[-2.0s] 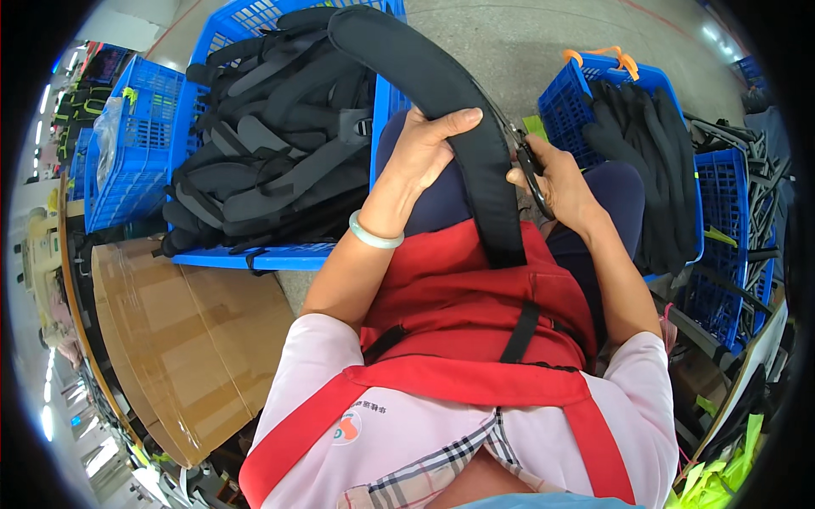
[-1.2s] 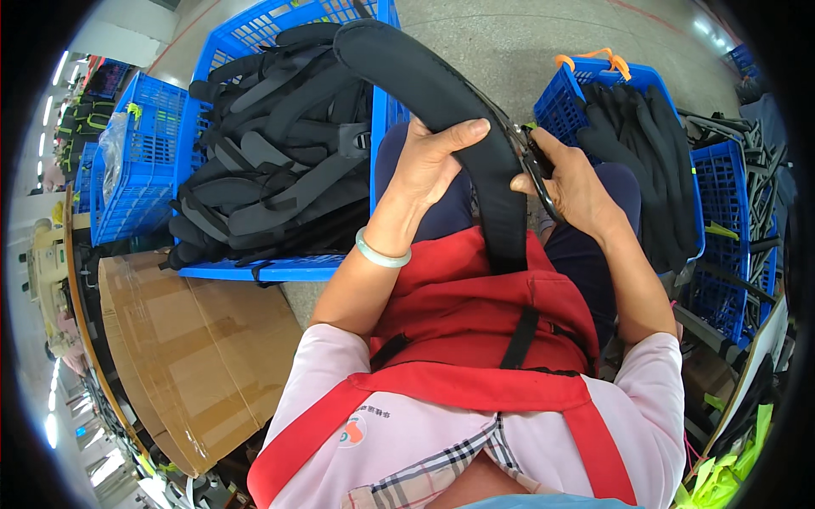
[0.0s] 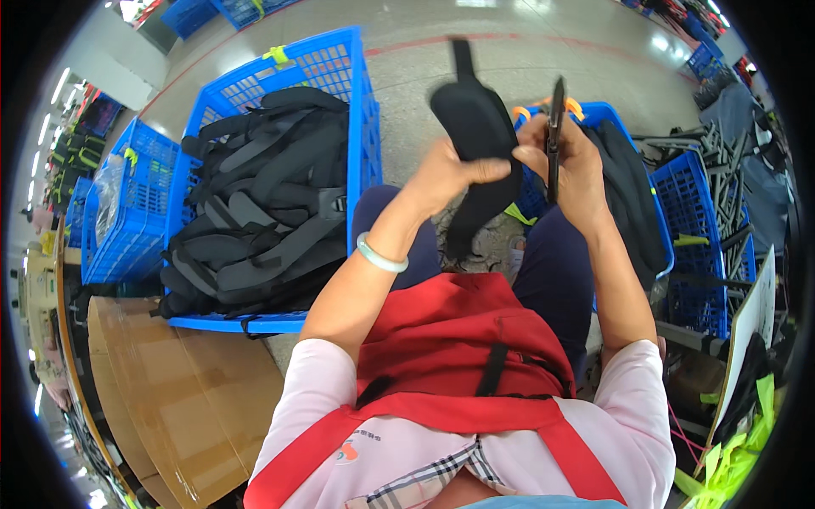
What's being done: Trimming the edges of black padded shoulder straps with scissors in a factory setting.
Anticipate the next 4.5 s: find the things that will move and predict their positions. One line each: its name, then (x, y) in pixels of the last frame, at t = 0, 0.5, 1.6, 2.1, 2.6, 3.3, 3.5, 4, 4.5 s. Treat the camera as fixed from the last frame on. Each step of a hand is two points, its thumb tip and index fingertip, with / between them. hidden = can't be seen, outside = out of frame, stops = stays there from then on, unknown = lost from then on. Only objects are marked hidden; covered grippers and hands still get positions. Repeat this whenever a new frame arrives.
black-handled scissors: (555, 137) (512, 170) (499, 233) (505, 233) (504, 233) (508, 235) (508, 233) (522, 236) (530, 234)
black padded shoulder strap: (484, 150) (478, 225) (456, 216) hidden hidden hidden (462, 222) (477, 230) (481, 233)
left hand: (504, 172)/(503, 148) (485, 218)/(479, 195) (440, 185)/(444, 180) unknown
right hand: (510, 155)/(532, 148) (483, 197)/(497, 193) (484, 270)/(506, 238) (487, 272)/(508, 239) (490, 274)/(510, 237) (492, 270)/(512, 245) (493, 265)/(512, 243) (508, 282)/(530, 248) (517, 269)/(541, 246)

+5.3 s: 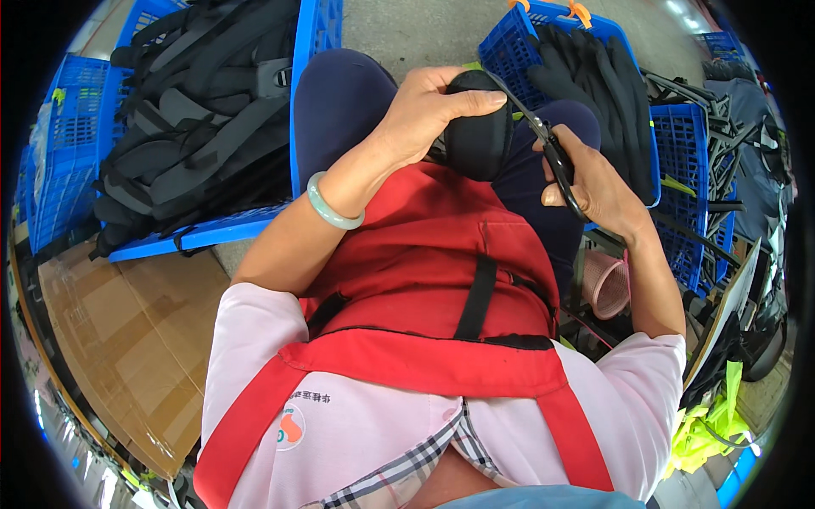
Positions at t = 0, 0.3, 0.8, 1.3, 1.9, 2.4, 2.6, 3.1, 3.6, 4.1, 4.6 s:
black-handled scissors: (545, 140) (539, 140) (555, 152) (583, 171) (602, 168) (594, 160) (593, 161) (621, 136) (519, 115) (493, 111) (494, 117)
black padded shoulder strap: (478, 130) (468, 124) (479, 143) (509, 165) (524, 175) (526, 179) (527, 178) (500, 72) (438, 7) (389, 5) (399, 13)
left hand: (491, 99)/(499, 97) (481, 89)/(490, 88) (505, 126)/(504, 124) (537, 168)/(532, 160) (550, 187)/(538, 178) (545, 191)/(534, 179) (546, 194)/(539, 180) (513, 99)/(535, 137) (473, 54)/(468, 34) (461, 58)/(451, 35) (455, 56)/(447, 37)
right hand: (530, 193)/(556, 162) (525, 187)/(543, 163) (545, 197)/(568, 174) (579, 213)/(612, 193) (604, 217)/(638, 180) (601, 202)/(630, 161) (601, 197)/(629, 157) (611, 172)/(641, 161) (493, 155)/(530, 139) (467, 161)/(499, 121) (476, 158)/(487, 138)

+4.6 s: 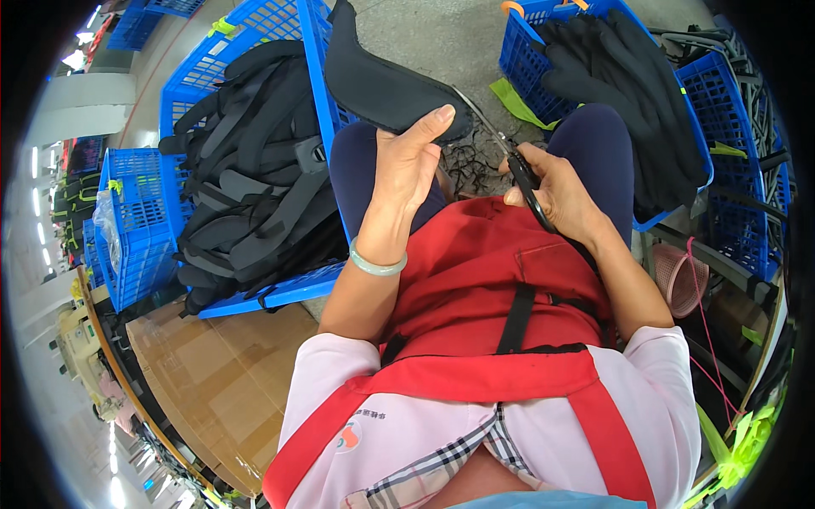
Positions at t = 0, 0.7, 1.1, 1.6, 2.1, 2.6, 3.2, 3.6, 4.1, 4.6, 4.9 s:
black-handled scissors: (509, 153) (513, 156) (510, 153) (511, 157) (497, 148) (530, 183) (519, 169) (517, 166) (520, 143) (499, 146) (500, 145)
black padded shoulder strap: (382, 89) (393, 86) (393, 86) (399, 85) (412, 92) (413, 93) (414, 98) (410, 104) stops
left hand: (447, 112)/(433, 97) (460, 137)/(452, 118) (455, 130)/(446, 117) (468, 144)/(460, 121) (456, 123)/(454, 108) (460, 137)/(452, 120) (465, 142)/(460, 125) (440, 126)/(436, 112) (442, 129)/(432, 114) (450, 133)/(442, 116) (449, 132)/(441, 115)
right hand: (499, 200)/(510, 174) (501, 198)/(527, 174) (498, 202)/(525, 163) (497, 210)/(529, 175) (481, 171)/(501, 162) (519, 242)/(543, 193) (502, 213)/(532, 189) (515, 200)/(537, 181) (522, 192)/(536, 154) (512, 181)/(515, 153) (514, 186)/(516, 155)

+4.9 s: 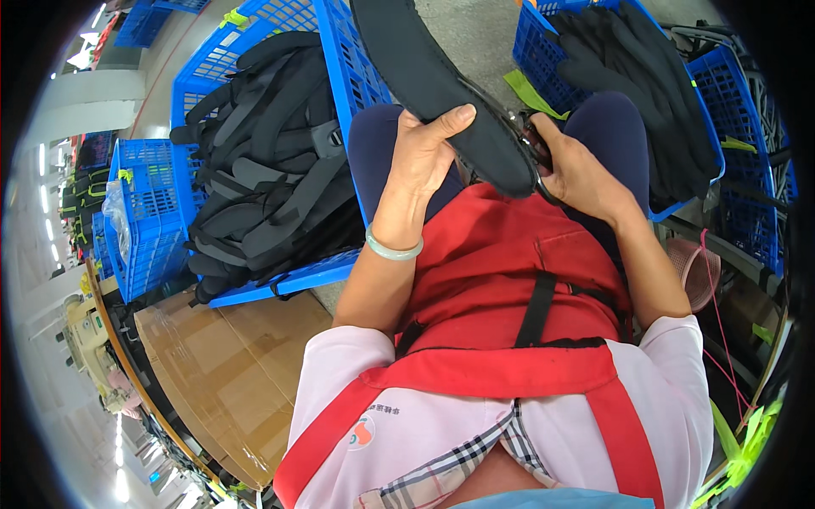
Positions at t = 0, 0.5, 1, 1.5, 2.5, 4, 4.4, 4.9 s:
black-handled scissors: (518, 127) (522, 129) (520, 131) (520, 133) (522, 141) (515, 132) (540, 116) (537, 145)
black padded shoulder strap: (428, 84) (429, 85) (425, 85) (431, 86) (441, 117) (449, 109) (446, 106) (439, 100)
left hand: (470, 111)/(461, 95) (468, 109)/(463, 92) (449, 100)/(442, 85) (459, 101)/(452, 86) (436, 111)/(433, 91) (457, 117)/(449, 99) (445, 111)/(440, 93) (462, 122)/(452, 101)
right hand: (533, 168)/(534, 137) (525, 157)/(536, 137) (522, 166)/(534, 135) (516, 164)/(528, 145) (525, 191)/(533, 142) (514, 161)/(519, 147) (521, 151)/(529, 140) (545, 189)/(555, 154)

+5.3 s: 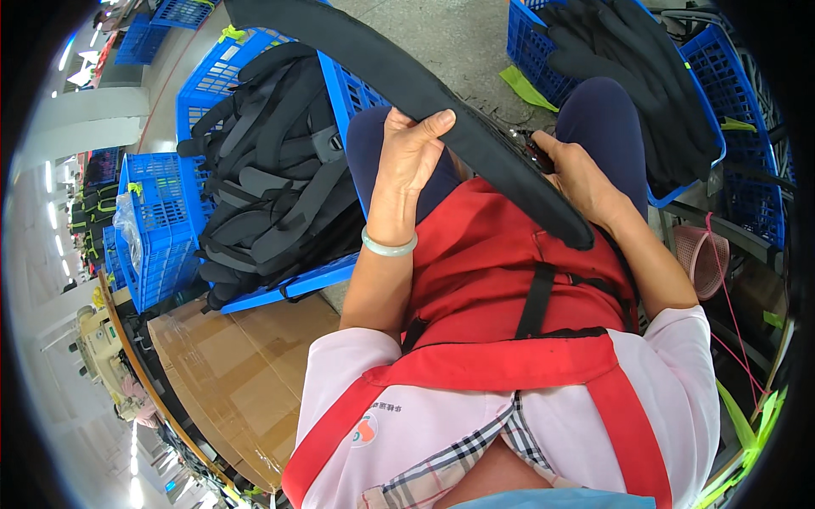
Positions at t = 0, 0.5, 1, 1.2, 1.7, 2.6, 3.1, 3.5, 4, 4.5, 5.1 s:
black-handled scissors: (523, 143) (506, 114) (639, 89) (625, 81) (653, 81) (541, 50) (502, 127) (509, 101) (505, 157) (490, 130) (484, 125)
black padded shoulder strap: (430, 102) (471, 102) (651, 76) (651, 76) hidden hidden hidden hidden hidden hidden hidden
black padded shoulder strap: hidden hidden hidden hidden hidden (228, 168) (386, 112) (389, 106) (365, 96) (394, 88) (389, 88)
left hand: (449, 118)/(438, 95) (490, 117)/(485, 92) (506, 133)/(512, 114) (505, 142)/(510, 121) (466, 122)/(471, 106) (232, 172)/(234, 166) (459, 198)/(466, 202) (437, 146)/(438, 130) (367, 84)/(366, 74) (403, 84)/(397, 73) (409, 83)/(403, 78)
right hand: (525, 174)/(539, 160) (509, 155)/(520, 150) (622, 75)/(617, 80) (610, 90)/(612, 91) (646, 91)/(656, 91) (531, 71)/(531, 80) (492, 177)/(496, 159) (487, 142)/(491, 140) (498, 193)/(508, 168) (482, 170)/(496, 129) (475, 167)/(499, 137)

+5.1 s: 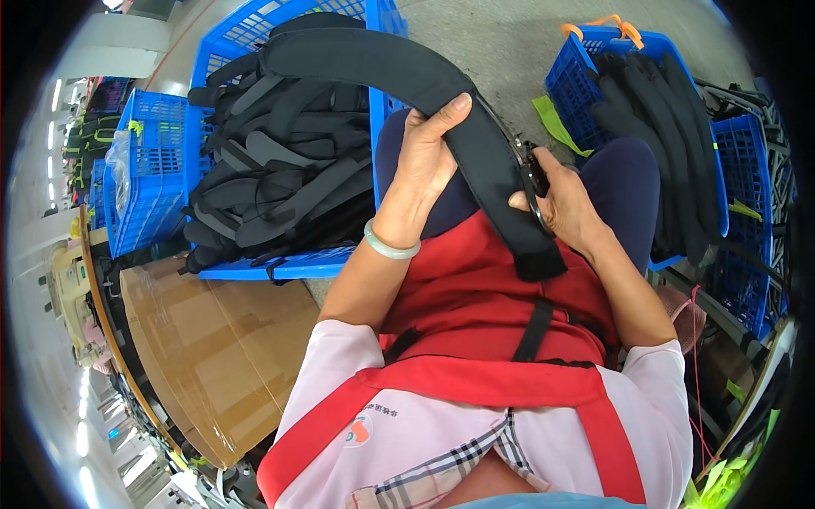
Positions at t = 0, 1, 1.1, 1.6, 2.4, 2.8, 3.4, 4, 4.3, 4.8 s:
black-handled scissors: (523, 160) (523, 159) (523, 157) (518, 156) (516, 144) (564, 102) (596, 122) (588, 169) (579, 163) (591, 168)
black padded shoulder strap: (443, 97) (447, 101) (446, 102) (445, 104) (444, 102) (459, 50) (541, 164) (515, 158) (522, 164) (525, 174)
left hand: (466, 98)/(460, 91) (464, 101)/(461, 91) (464, 100)/(461, 91) (462, 102)/(461, 93) (464, 104)/(465, 95) (511, 90)/(506, 77) (547, 133)/(549, 123) (516, 120)/(520, 114) (525, 125)/(529, 120) (537, 138)/(541, 134)
right hand: (505, 200)/(533, 174) (503, 193)/(531, 165) (502, 193)/(531, 169) (496, 189)/(523, 170) (497, 170)/(522, 164) (532, 127)/(554, 122) (555, 142)/(568, 142) (569, 226)/(601, 184) (562, 214)/(597, 172) (578, 212)/(608, 188)

